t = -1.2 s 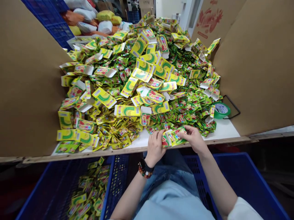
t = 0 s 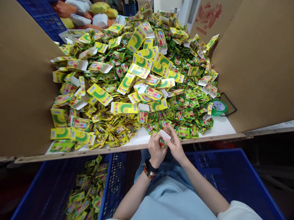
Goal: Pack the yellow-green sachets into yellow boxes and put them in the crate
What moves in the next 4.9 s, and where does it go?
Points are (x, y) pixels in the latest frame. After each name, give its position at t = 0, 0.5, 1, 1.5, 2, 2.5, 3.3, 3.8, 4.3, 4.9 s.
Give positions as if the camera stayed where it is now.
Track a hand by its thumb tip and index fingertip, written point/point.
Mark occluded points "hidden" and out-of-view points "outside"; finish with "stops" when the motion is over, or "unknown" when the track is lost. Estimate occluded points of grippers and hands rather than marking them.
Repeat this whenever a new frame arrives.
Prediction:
yellow printed box: (163, 140) (161, 141) (160, 141) (88, 161) hidden hidden hidden hidden hidden hidden
bunch of yellow-green sachets: hidden hidden hidden (179, 122) (165, 132) (164, 137) (160, 142) (177, 134) (162, 135) (173, 137)
left hand: (166, 141)/(161, 134) (163, 140)/(160, 132) (163, 141)/(158, 133) (106, 151)/(89, 151) (164, 135)/(163, 131) (160, 132)/(161, 136) (160, 141)/(163, 148) (119, 129)/(119, 128) (163, 137)/(162, 133) (148, 118)/(137, 114)
right hand: (166, 138)/(167, 125) (161, 138)/(158, 133) (161, 141)/(155, 135) (176, 123)/(175, 119) (168, 131)/(169, 131) (163, 143)/(163, 141) (162, 141)/(160, 141) (174, 132)/(175, 130) (162, 137)/(162, 135) (172, 133)/(175, 135)

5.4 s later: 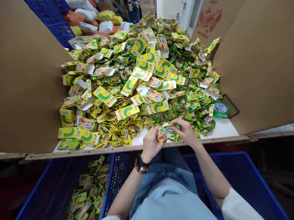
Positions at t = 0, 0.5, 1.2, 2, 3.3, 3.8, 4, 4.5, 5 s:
yellow printed box: (127, 112) (127, 112) (127, 112) (127, 112) (127, 112) (129, 113) (140, 130) (156, 141) (160, 140)
bunch of yellow-green sachets: hidden hidden hidden hidden (157, 137) (167, 132) (170, 130) (169, 134) (173, 132)
left hand: (165, 138)/(162, 127) (167, 140)/(163, 130) (168, 141)/(162, 132) (162, 142)/(157, 132) (155, 138)/(158, 140) (132, 118)/(128, 108) (148, 131)/(139, 121) (165, 148)/(157, 133) (166, 149)/(160, 133)
right hand: (170, 127)/(169, 127) (165, 135)/(159, 127) (168, 135)/(171, 122) (160, 144)/(156, 136) (159, 138)/(157, 136) (167, 128)/(168, 128) (172, 127)/(171, 125) (168, 130)/(167, 130) (173, 130)/(172, 130)

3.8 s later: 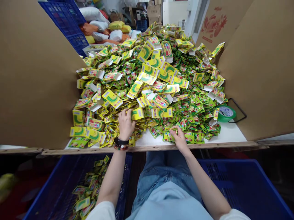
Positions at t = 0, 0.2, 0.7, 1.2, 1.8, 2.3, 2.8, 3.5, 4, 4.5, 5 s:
yellow printed box: (134, 114) (143, 130) (157, 141) (161, 141) (164, 139) (169, 143) (171, 142) (165, 138) (165, 140) (164, 141) (79, 166)
bunch of yellow-green sachets: (170, 134) (173, 132) (172, 136) (176, 134) (176, 136) (174, 135) (177, 136) hidden hidden hidden hidden
left hand: (136, 119)/(133, 110) (151, 132)/(143, 123) (167, 149)/(160, 135) (169, 151)/(163, 135) (168, 147)/(160, 127) (169, 148)/(172, 134) (169, 149)/(173, 134) unknown
right hand: (170, 130)/(171, 130) (175, 129)/(174, 127) (170, 132)/(170, 132) (176, 132)/(175, 132) (174, 135)/(172, 131) (176, 133)/(173, 132) (179, 132)/(180, 132) (170, 138)/(167, 135) (166, 139)/(163, 134) (165, 142)/(160, 135) (177, 128)/(179, 122)

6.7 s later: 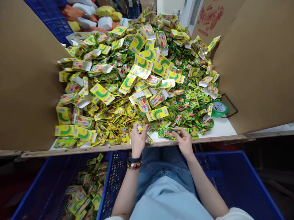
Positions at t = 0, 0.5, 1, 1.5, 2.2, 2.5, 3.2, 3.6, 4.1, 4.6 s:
yellow printed box: (145, 134) (161, 135) (158, 139) (155, 137) (149, 146) (134, 149) hidden hidden hidden hidden
bunch of yellow-green sachets: hidden hidden hidden hidden hidden hidden (169, 128) (165, 131) (161, 135) (168, 132)
left hand: (145, 126)/(143, 126) (163, 137)/(159, 127) (161, 140)/(156, 129) (160, 139)/(155, 130) (155, 145)/(145, 134) (137, 146)/(128, 141) (126, 131)/(129, 128) (154, 133)/(148, 127) (156, 130)/(158, 127) (155, 125)/(150, 122)
right hand: (172, 132)/(172, 130) (166, 130)/(163, 130) (161, 137)/(156, 133) (155, 139)/(152, 132) (149, 150)/(145, 138) (153, 143)/(151, 133) (167, 126)/(168, 124) (164, 132)/(166, 126) (160, 134)/(165, 131) (168, 131)/(167, 131)

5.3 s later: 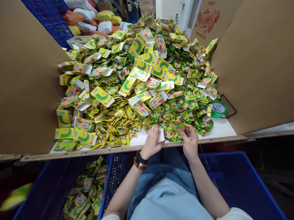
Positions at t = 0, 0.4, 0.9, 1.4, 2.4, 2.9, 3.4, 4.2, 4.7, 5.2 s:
yellow printed box: (158, 135) (160, 137) (158, 140) (157, 139) (152, 143) hidden hidden hidden hidden hidden
yellow printed box: (141, 108) (141, 108) (141, 108) (141, 108) (141, 108) (141, 108) (141, 108) (142, 111) (139, 123) (137, 130)
bunch of yellow-green sachets: (179, 129) (167, 132) (160, 132) hidden hidden hidden hidden hidden hidden hidden
bunch of yellow-green sachets: hidden hidden hidden hidden hidden (168, 118) (174, 122) (162, 132) (154, 131) (154, 134)
left hand: (162, 139)/(162, 134) (163, 138)/(160, 126) (161, 139)/(155, 129) (162, 141)/(155, 132) (154, 142)/(147, 134) (124, 141)/(124, 140) (141, 127)/(142, 125) (145, 123)/(147, 125) (150, 127)/(153, 128) (151, 129)/(150, 129)
right hand: (178, 129)/(179, 125) (169, 132)/(166, 131) (161, 135)/(158, 134) (161, 136)/(161, 125) (156, 142)/(151, 135) (166, 118)/(164, 120) (176, 119)/(177, 118) (162, 129)/(163, 129) (156, 127)/(157, 128) (156, 131)/(156, 127)

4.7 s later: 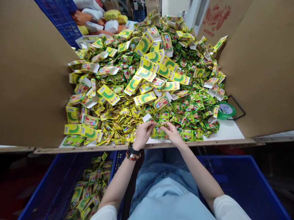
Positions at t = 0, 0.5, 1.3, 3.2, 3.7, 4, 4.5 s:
yellow printed box: (147, 122) (146, 129) (149, 128) (159, 138) (159, 139) (161, 138) (159, 141)
left hand: (155, 125)/(157, 126) (155, 128)/(154, 127) (152, 130)/(146, 130) (167, 142)/(158, 133) (165, 142)/(160, 131) (165, 142)/(160, 132) (164, 144)/(160, 135)
right hand: (161, 127)/(161, 127) (160, 130)/(160, 126) (164, 132)/(162, 130) unknown

